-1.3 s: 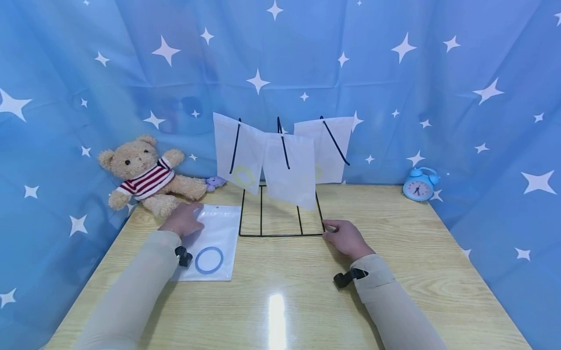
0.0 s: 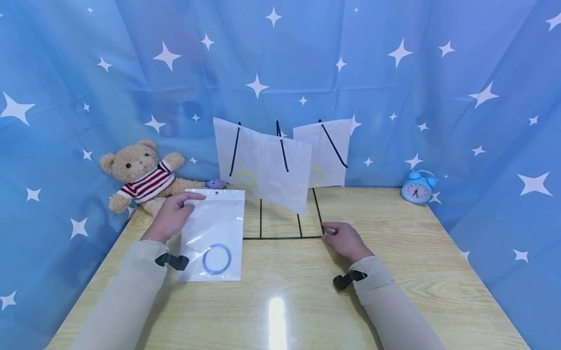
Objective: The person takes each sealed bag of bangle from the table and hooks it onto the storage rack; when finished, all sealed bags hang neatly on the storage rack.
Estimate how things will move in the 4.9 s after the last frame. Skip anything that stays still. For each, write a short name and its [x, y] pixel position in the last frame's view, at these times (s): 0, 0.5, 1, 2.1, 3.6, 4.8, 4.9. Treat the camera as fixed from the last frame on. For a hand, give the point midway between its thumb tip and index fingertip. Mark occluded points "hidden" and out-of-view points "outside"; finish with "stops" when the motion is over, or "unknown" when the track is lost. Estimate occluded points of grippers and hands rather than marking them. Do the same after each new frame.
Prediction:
sealed bag with blue bangle: [213, 235] [233, 233] [260, 216] [289, 203] [284, 175] [282, 164] [282, 162]
left hand: [204, 201] [224, 199] [251, 193] [274, 176] [271, 151] [270, 139] [269, 138]

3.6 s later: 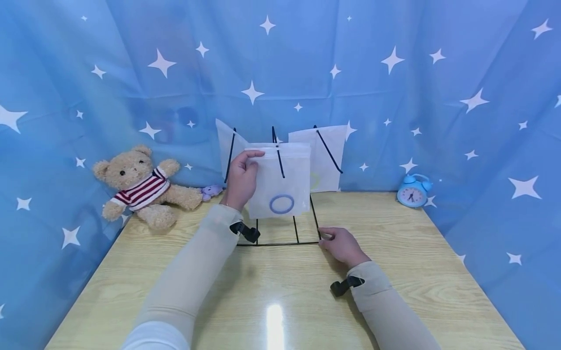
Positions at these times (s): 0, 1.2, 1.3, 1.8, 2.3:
sealed bag with blue bangle: [280, 181] [277, 169] [277, 168] [277, 164] [276, 163]
left hand: [267, 156] [265, 145] [265, 144] [265, 141] [262, 147]

